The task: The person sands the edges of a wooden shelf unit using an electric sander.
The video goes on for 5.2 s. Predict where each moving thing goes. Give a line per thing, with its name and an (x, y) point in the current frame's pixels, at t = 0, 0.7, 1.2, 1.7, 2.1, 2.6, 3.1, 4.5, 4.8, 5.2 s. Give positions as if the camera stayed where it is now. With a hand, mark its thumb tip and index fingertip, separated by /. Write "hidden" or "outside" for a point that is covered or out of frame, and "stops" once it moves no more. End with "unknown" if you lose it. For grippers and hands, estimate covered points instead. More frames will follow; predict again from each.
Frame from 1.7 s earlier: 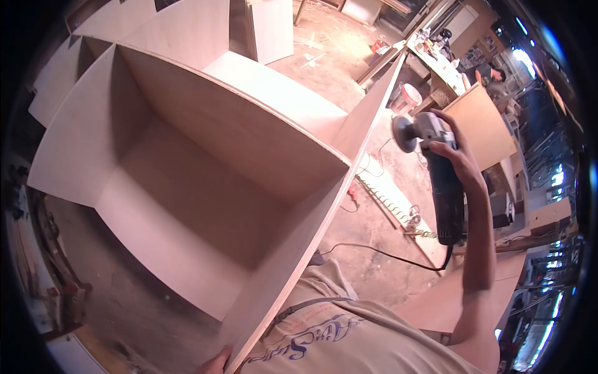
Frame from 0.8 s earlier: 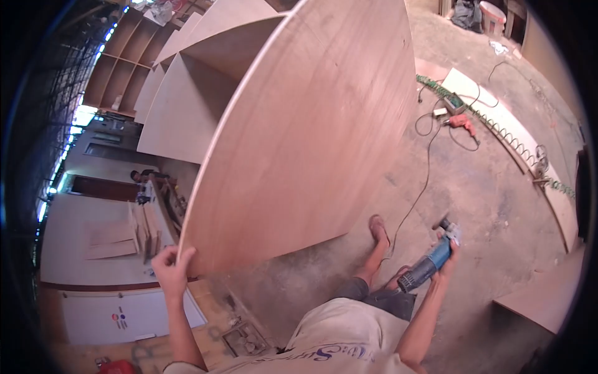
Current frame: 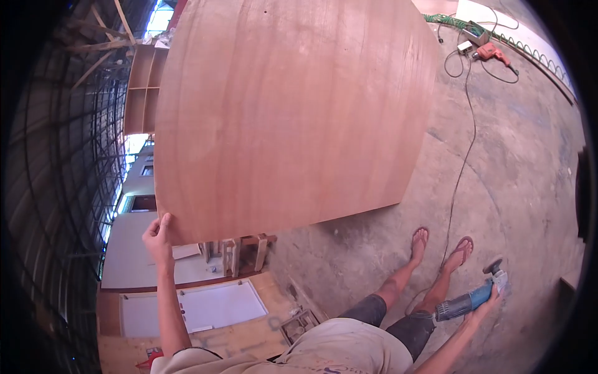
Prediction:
blue and grey corded electric sander: (475, 298) (469, 294) (478, 297) (473, 301) (455, 282) (99, 201) (115, 209) (109, 165) (110, 97) (111, 149)
left hand: (167, 214)/(170, 217) (171, 217)/(172, 221) (190, 242)/(187, 232) (199, 233)/(201, 232) (177, 241)/(175, 224) (196, 222)/(194, 212) (197, 226)/(191, 212) (186, 232)/(179, 214) (185, 232)/(183, 216) (188, 234)/(185, 218)
right hand: (497, 285)/(499, 281) (494, 283)/(499, 281) (501, 284)/(507, 280) (499, 285)/(507, 278) (447, 231)/(501, 177) (112, 213)/(107, 162) (121, 227)/(126, 187) (112, 184)/(123, 147) (116, 108)/(133, 70) (110, 165)/(123, 127)

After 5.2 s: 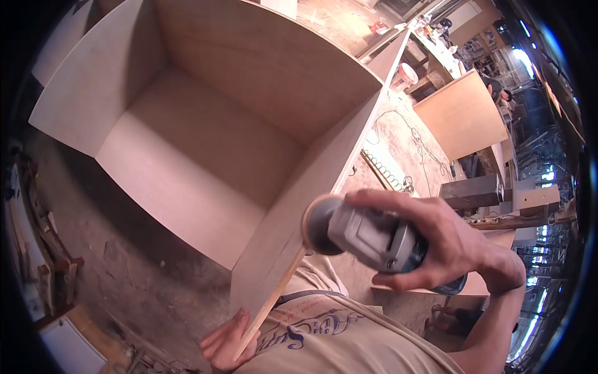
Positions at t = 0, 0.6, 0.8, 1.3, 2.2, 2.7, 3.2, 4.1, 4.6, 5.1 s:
blue and grey corded electric sander: (388, 243) (439, 192) (393, 291) outside (335, 357) outside (365, 330) (405, 256) (379, 252) (377, 266)
left hand: (249, 329)/(239, 311) (261, 320)/(249, 307) (264, 311)/(256, 297) (273, 310)/(262, 299) (266, 311)/(258, 296) (267, 314)/(258, 299) (264, 312)/(255, 296) (269, 351)/(237, 331) (305, 270)/(272, 279) (332, 277)/(327, 265)
right hand: (387, 272)/(360, 188) (437, 197)/(425, 113) (390, 316)/(377, 213) outside/(266, 371) (331, 370)/(305, 318) outside/(285, 355) (351, 350)/(339, 286) (428, 236)/(431, 210) (394, 241)/(380, 232) (388, 256)/(378, 252)

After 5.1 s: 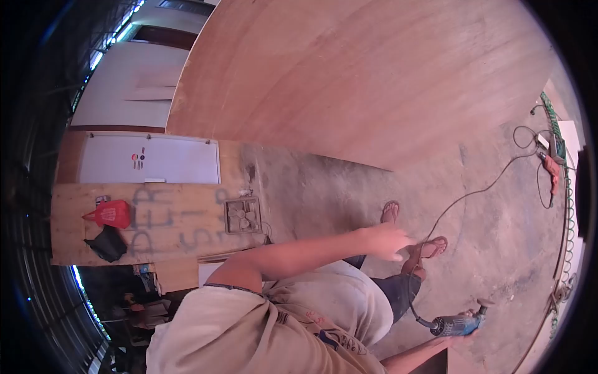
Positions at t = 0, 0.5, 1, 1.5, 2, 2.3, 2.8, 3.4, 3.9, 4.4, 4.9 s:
blue and grey corded electric sander: (460, 324) (455, 304) (442, 310) (457, 327) hidden hidden hidden hidden hidden hidden hidden
left hand: (398, 259)/(413, 242) (363, 232)/(367, 220) (359, 230)/(360, 220) (272, 42)/(212, 6) (256, 30)/(226, 24) (231, 37)/(239, 48) outside outside outside outside outside
right hand: (478, 328)/(480, 311) (478, 307)/(479, 296) (464, 312)/(464, 306) (487, 329)/(492, 320) unknown

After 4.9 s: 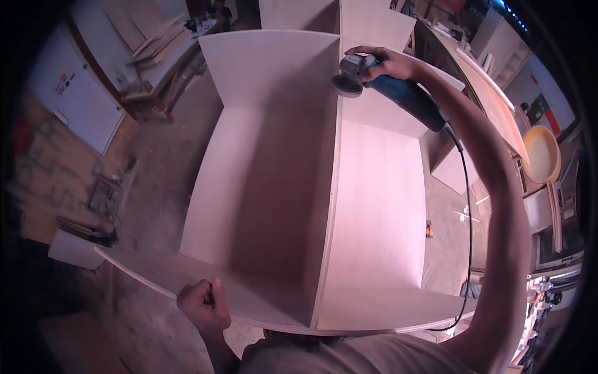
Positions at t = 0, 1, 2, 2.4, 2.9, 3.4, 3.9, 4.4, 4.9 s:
blue and grey corded electric sander: (388, 87) (447, 366) (132, 367) (75, 325) (77, 239) (150, 57) (199, 21) (203, 23) (210, 18)
left hand: (216, 278)/(211, 303) (121, 345)/(125, 338) (146, 223)/(146, 230) (97, 127)/(93, 134) (124, 53)/(120, 58) (184, 67)/(185, 67) (221, 59)/(226, 54) stops
right hand: (366, 80)/(349, 56) (493, 372)/(513, 343) outside unknown

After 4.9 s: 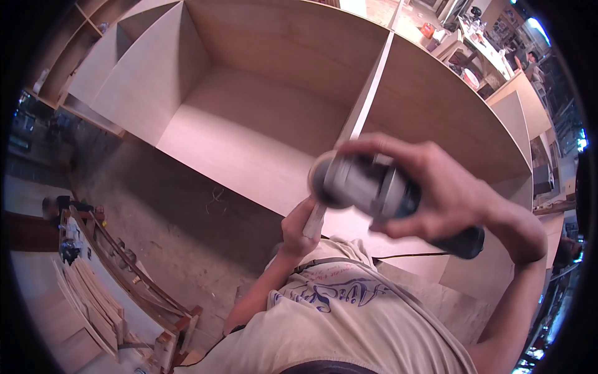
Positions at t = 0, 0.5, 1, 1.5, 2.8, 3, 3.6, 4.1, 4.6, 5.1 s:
blue and grey corded electric sander: (388, 194) (390, 196) (408, 139) (424, 105) (430, 57) (431, 50) (432, 41) (427, 45) (428, 55) (429, 42)
left hand: (321, 212)/(317, 195) (317, 218)/(315, 201) (320, 211)/(315, 191) (316, 210)/(317, 210) (310, 223)/(308, 211) (309, 222)/(306, 214) (306, 224)/(302, 215) (307, 222)/(302, 212) (306, 217)/(301, 205) (308, 217)/(302, 205)
right hand: (382, 224)/(348, 151) (392, 226)/(348, 161) (406, 160)/(369, 104) (415, 120)/(382, 73) (414, 55)/(392, 28) (412, 44)/(396, 21) (412, 33)/(397, 12) (417, 46)/(398, 17) (419, 62)/(393, 30) (414, 37)/(398, 16)

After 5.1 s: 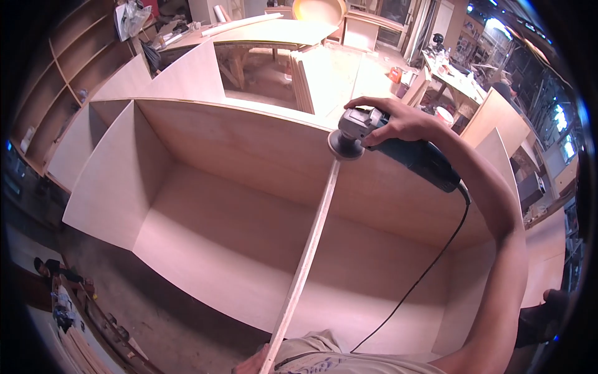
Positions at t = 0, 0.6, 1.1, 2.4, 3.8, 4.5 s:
blue and grey corded electric sander: (392, 143) (400, 116) (376, 211) (404, 139) (429, 183) (486, 211)
left hand: (270, 352)/(263, 341) (270, 351)/(263, 340) (272, 352)/(264, 339) outside/(258, 355) (245, 372)/(248, 349) outside/(248, 358)
right hand: (371, 144)/(351, 110) (375, 105)/(365, 77) (365, 228)/(326, 179) (375, 104)/(380, 88) (410, 141)/(418, 125) (478, 175)/(481, 162)

